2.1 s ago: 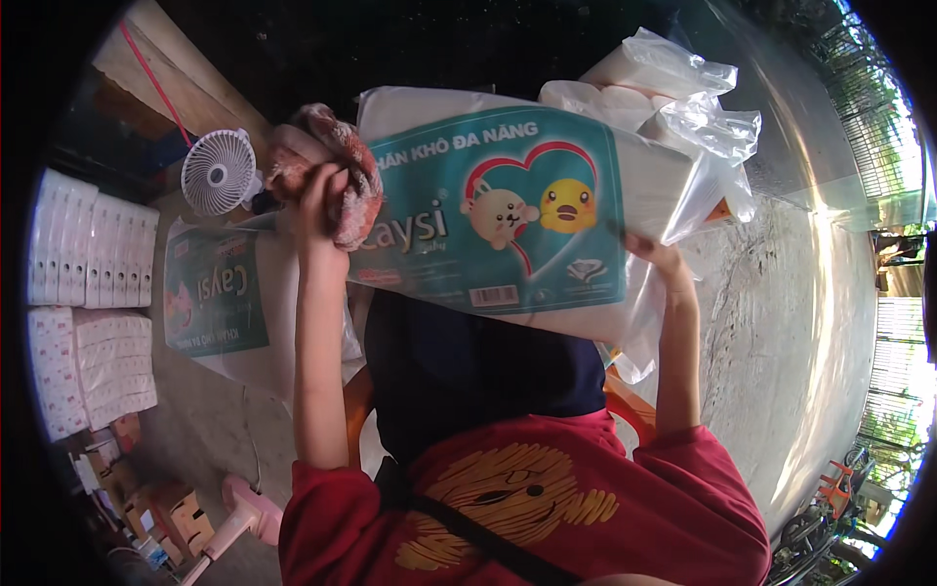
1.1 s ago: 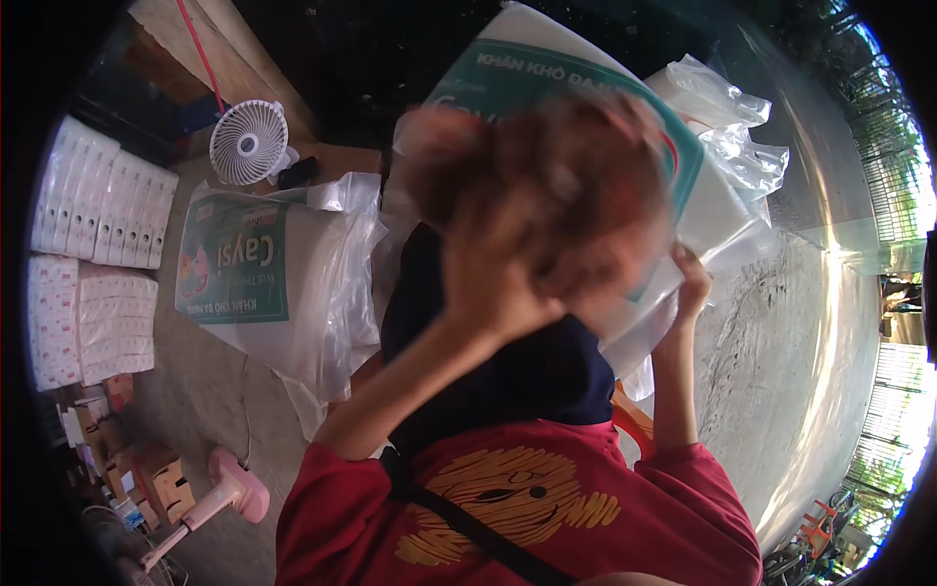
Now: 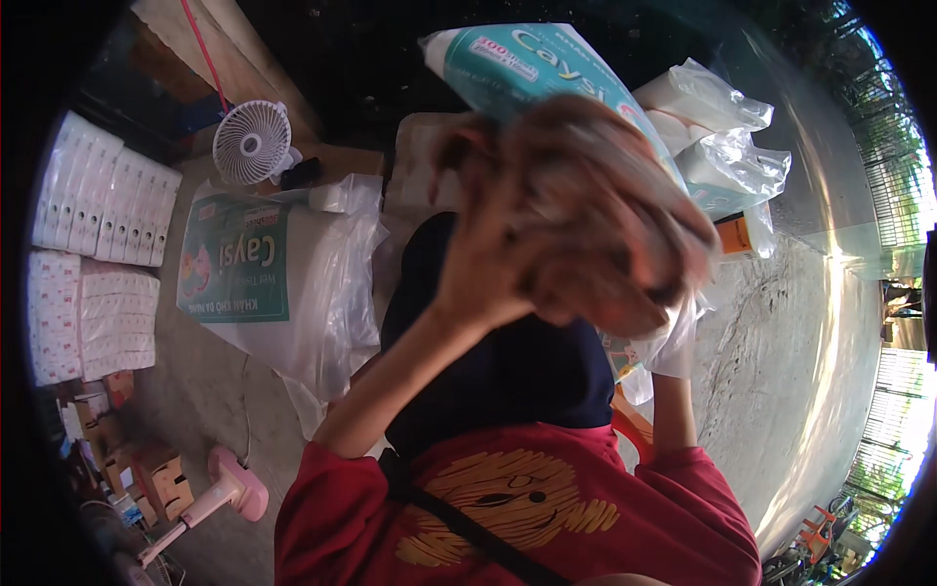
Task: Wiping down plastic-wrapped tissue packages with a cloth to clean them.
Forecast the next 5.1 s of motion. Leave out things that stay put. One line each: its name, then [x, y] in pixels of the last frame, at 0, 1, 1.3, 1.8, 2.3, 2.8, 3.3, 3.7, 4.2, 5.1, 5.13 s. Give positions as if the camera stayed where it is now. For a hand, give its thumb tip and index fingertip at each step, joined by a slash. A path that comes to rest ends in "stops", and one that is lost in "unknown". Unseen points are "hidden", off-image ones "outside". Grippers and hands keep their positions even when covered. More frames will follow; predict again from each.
pink-brown patterned cloth: [600, 212] [406, 159] [412, 173] [426, 179] [402, 188] [387, 184] [313, 237] [495, 192] [629, 300] [555, 305] [555, 314]
white Caysi tissue package with teal label: [564, 81] [576, 216] [575, 215] [597, 202] [598, 195] [579, 208] [587, 188] [584, 222] [549, 180] [471, 205] [471, 207]
left hand: [571, 269]/[582, 217] [403, 174]/[413, 135] [429, 182]/[435, 148] [432, 185]/[435, 143] [399, 191]/[412, 155] [383, 211]/[399, 176] [344, 272]/[346, 216] [461, 179]/[481, 116] [638, 345]/[657, 319] [595, 334]/[633, 305] [600, 338]/[635, 310]
right hand: [691, 240]/[651, 219] [723, 244]/[699, 241] [724, 255]/[698, 247] [725, 246]/[706, 235] [725, 251]/[693, 236] [716, 254]/[696, 248] [703, 245]/[675, 227] [656, 268]/[653, 262] [659, 272]/[645, 258] [565, 273]/[556, 258] [567, 274]/[560, 258]

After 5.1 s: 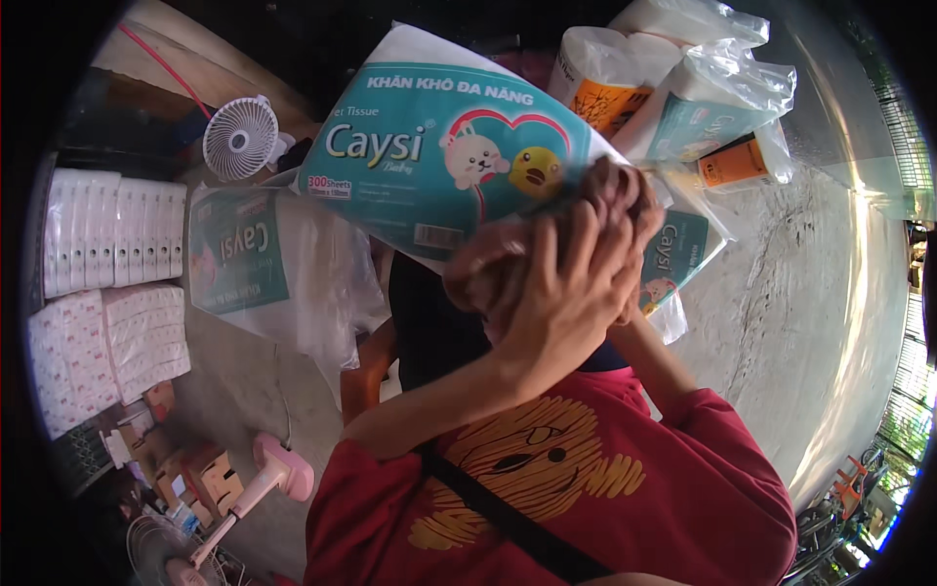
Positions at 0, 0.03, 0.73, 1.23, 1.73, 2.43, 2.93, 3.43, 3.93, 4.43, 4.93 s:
pink-brown patterned cloth: [549, 242] [551, 251] [566, 173] [414, 103] [525, 111] [491, 102] [586, 116] [461, 85] [402, 87] [539, 159] [417, 94]
white Caysi tissue package with teal label: [461, 154] [462, 155] [473, 173] [529, 179] [578, 178] [554, 190] [491, 156] [543, 172] [544, 168] [558, 162] [540, 171]
left hand: [596, 269]/[635, 234] [602, 273]/[638, 240] [572, 220]/[588, 176] [429, 84]/[420, 28] [545, 116]/[560, 80] [498, 82]/[505, 47] [623, 143]/[626, 129] [467, 66]/[461, 53] [363, 36]/[360, 15] [568, 223]/[570, 167] [429, 56]/[406, 41]
right hand: [569, 210]/[558, 195] [571, 211]/[563, 195] [617, 235]/[587, 217] [625, 245]/[601, 214] [630, 245]/[622, 189] [618, 256]/[613, 192] [619, 250]/[608, 201] [623, 239]/[606, 197] [626, 227]/[609, 192] [627, 224]/[611, 189] [623, 235]/[603, 199]

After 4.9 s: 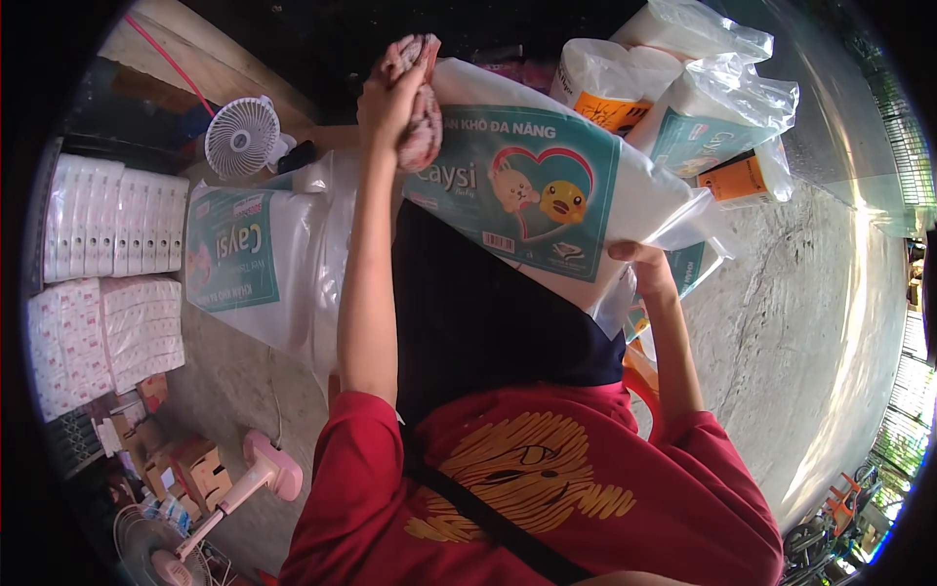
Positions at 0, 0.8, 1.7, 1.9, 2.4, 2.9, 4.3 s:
pink-brown patterned cloth: [414, 103] [609, 156] [547, 121] [427, 130] [563, 141] [620, 205] [405, 156]
white Caysi tissue package with teal label: [534, 183] [510, 170] [579, 191] [550, 180] [569, 198] [529, 169] [535, 190]
left hand: [428, 64]/[407, 48] [615, 212]/[639, 166] [558, 145]/[559, 115] [455, 105]/[441, 96] [575, 162]/[574, 144] [620, 247]/[638, 210] [393, 129]/[384, 110]
right hand: [616, 251]/[598, 213] [674, 206]/[632, 174] [669, 194]/[620, 182] [667, 199]/[613, 185] [650, 201]/[626, 193] [636, 204]/[612, 177] [639, 242]/[609, 213]

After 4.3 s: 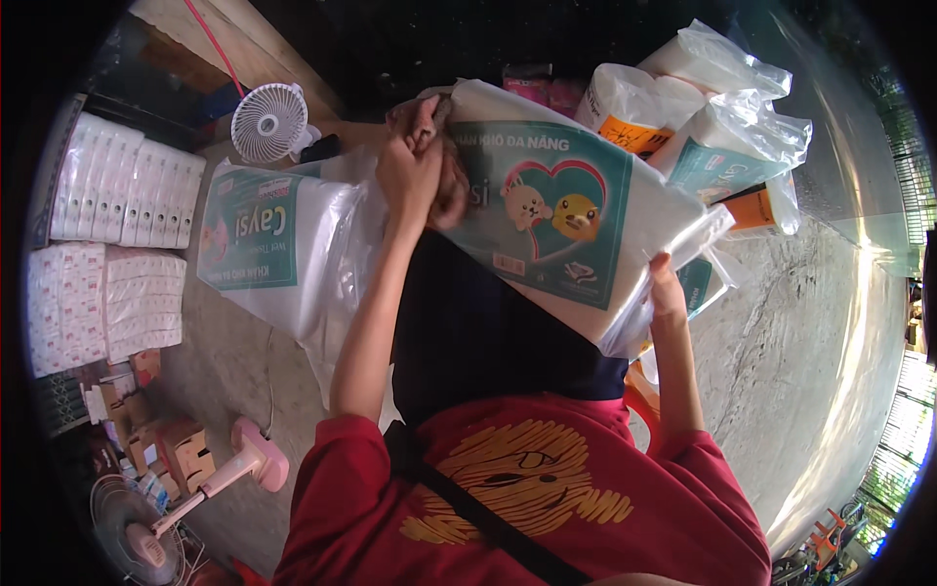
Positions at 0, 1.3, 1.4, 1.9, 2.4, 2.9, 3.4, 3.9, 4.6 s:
pink-brown patterned cloth: [436, 158] [435, 256] [439, 245] [523, 69] [487, 36] [593, 89] [603, 217] [559, 226] [497, 169]
white Caysi tissue package with teal label: [556, 205] [552, 198] [563, 194] [562, 190] [560, 201] [556, 239] [551, 156] [545, 127] [508, 139]
left hand: [426, 132]/[419, 111] [454, 212]/[457, 161] [467, 200]/[456, 143] [552, 118]/[551, 73] [566, 75]/[568, 40] [613, 139]/[623, 92] [600, 294]/[648, 214] [492, 216]/[497, 182] [476, 202]/[484, 165]
right hand: [652, 262]/[624, 233] [706, 220]/[638, 206] [685, 238]/[632, 218] [633, 273]/[610, 253] [638, 282]/[606, 225] [628, 270]/[597, 234] [654, 226]/[627, 202] [647, 228]/[634, 207] [470, 257]/[443, 190]

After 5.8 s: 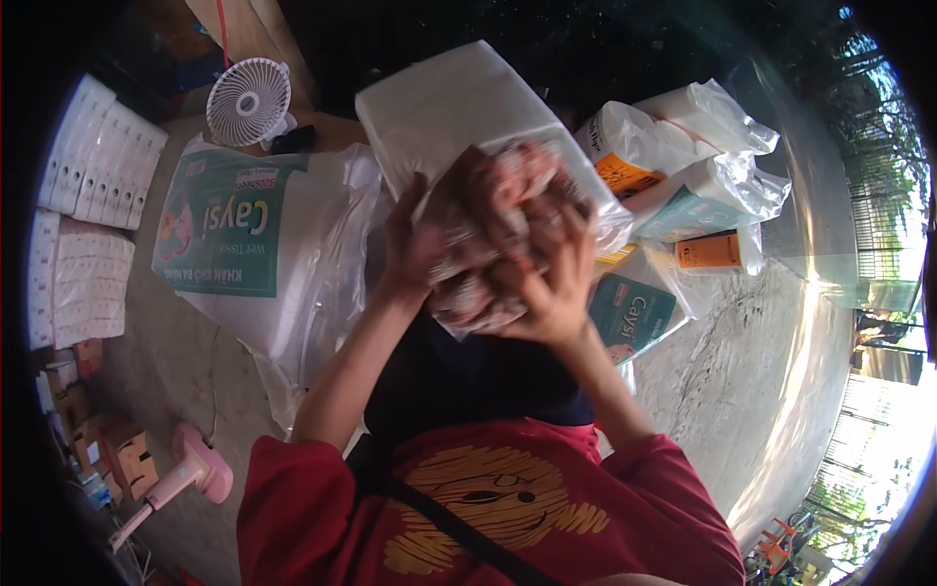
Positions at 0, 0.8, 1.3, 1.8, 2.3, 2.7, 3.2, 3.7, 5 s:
pink-brown patterned cloth: [495, 231] [584, 119] [535, 240] [512, 188] [553, 119] [504, 246] [584, 164] [553, 291] [603, 289]
white Caysi tissue package with teal label: [476, 146] [503, 173] [482, 162] [512, 178] [558, 240] [477, 158] [531, 235] [513, 206] [437, 65]
left hand: [413, 178]/[465, 164] [479, 211]/[479, 198] [449, 192]/[476, 190] [470, 223]/[490, 201] [510, 240]/[507, 211] [410, 176]/[482, 179] [485, 211]/[495, 229] [445, 185]/[452, 193] [451, 141]/[420, 97]
right hand: [481, 300]/[499, 260] [571, 148]/[608, 107] [504, 318]/[538, 253] [491, 258]/[510, 187] [537, 155]/[564, 96] [503, 328]/[514, 257] [578, 198]/[601, 140] [554, 353]/[568, 297] [660, 290]/[640, 268]

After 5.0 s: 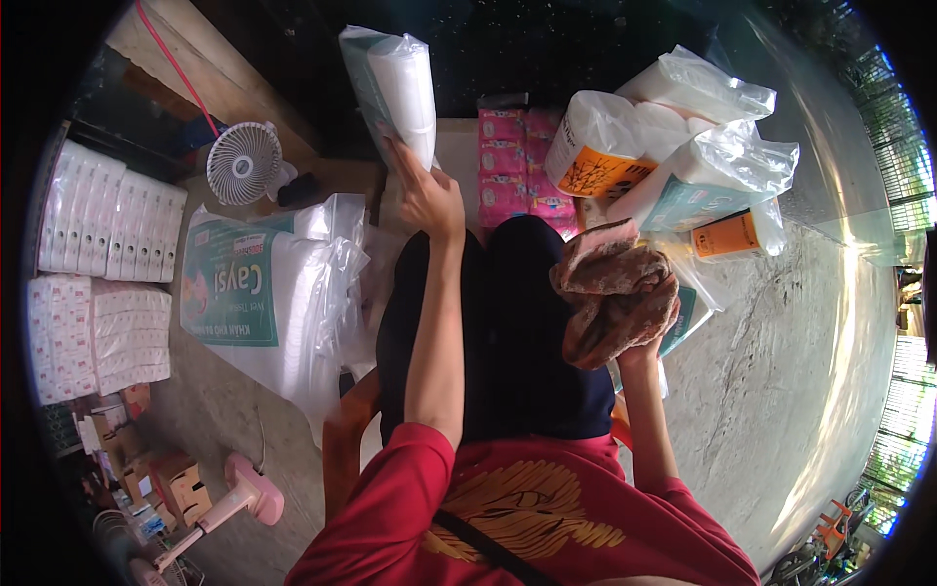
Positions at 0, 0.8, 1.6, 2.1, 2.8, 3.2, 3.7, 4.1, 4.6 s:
pink-brown patterned cloth: [615, 293] [614, 296] [631, 276] [628, 282] [629, 285] [662, 295] [541, 261] [552, 239] [581, 223]
white Caysi tissue package with teal label: [395, 103] [410, 133] [410, 133] [410, 133] [410, 133] [410, 133] [410, 133] hidden hidden
pink plastic-wrapped multipack: [521, 164] [525, 163] [513, 142] [515, 130] [520, 44] [519, 163] [444, 205] [425, 191] [436, 196]
left hand: [433, 170]/[390, 135] [516, 192]/[475, 185] [510, 173]/[480, 162] [480, 154]/[449, 131] [322, 106]/[338, 78] [439, 186]/[468, 170] [458, 276]/[462, 249] [476, 289]/[465, 253] [469, 289]/[456, 251]
right hand: [671, 289]/[647, 268] [668, 288]/[649, 267] [688, 286]/[670, 257] [682, 282]/[670, 262] [681, 282]/[663, 265] [657, 270]/[681, 247] [558, 317]/[569, 255] [549, 266]/[565, 226] [582, 238]/[602, 199]

